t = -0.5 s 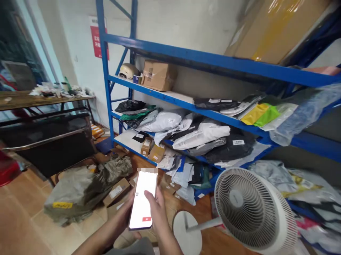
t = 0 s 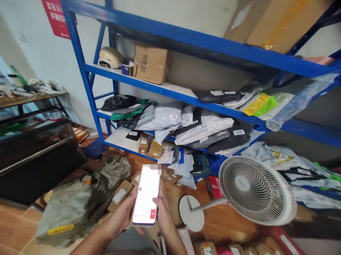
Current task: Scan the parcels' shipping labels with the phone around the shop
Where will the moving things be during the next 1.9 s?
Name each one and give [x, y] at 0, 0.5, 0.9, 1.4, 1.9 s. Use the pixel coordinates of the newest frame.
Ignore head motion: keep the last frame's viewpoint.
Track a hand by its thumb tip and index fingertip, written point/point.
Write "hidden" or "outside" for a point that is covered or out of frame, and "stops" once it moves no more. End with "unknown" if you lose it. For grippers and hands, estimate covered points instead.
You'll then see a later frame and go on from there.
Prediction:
smartphone: [148, 195] [142, 193] [142, 191] stops
left hand: [141, 190]/[143, 180] [134, 194]/[140, 180] [131, 198]/[138, 175] [134, 194]/[141, 175] [130, 206]/[142, 174]
right hand: [153, 199]/[150, 187] [148, 197]/[144, 183] [146, 198]/[145, 180] [143, 206]/[146, 183] [147, 199]/[144, 184]

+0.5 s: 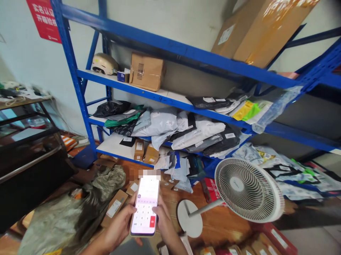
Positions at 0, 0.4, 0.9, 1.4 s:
left hand: [139, 206]/[141, 190] [136, 212]/[140, 185] [139, 207]/[143, 184] [136, 220]/[143, 184]
right hand: [153, 208]/[147, 193] [151, 210]/[148, 190] [149, 219]/[149, 193] [153, 211]/[148, 195]

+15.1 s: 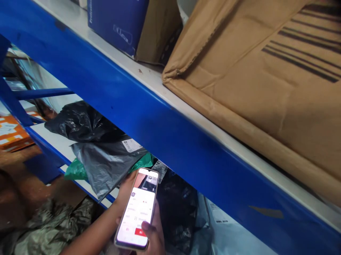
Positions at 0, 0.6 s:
smartphone: [137, 209] [150, 188]
left hand: [143, 177]/[151, 177] [142, 177]/[146, 169]
right hand: [143, 220]/[149, 194] [154, 189]/[163, 178]

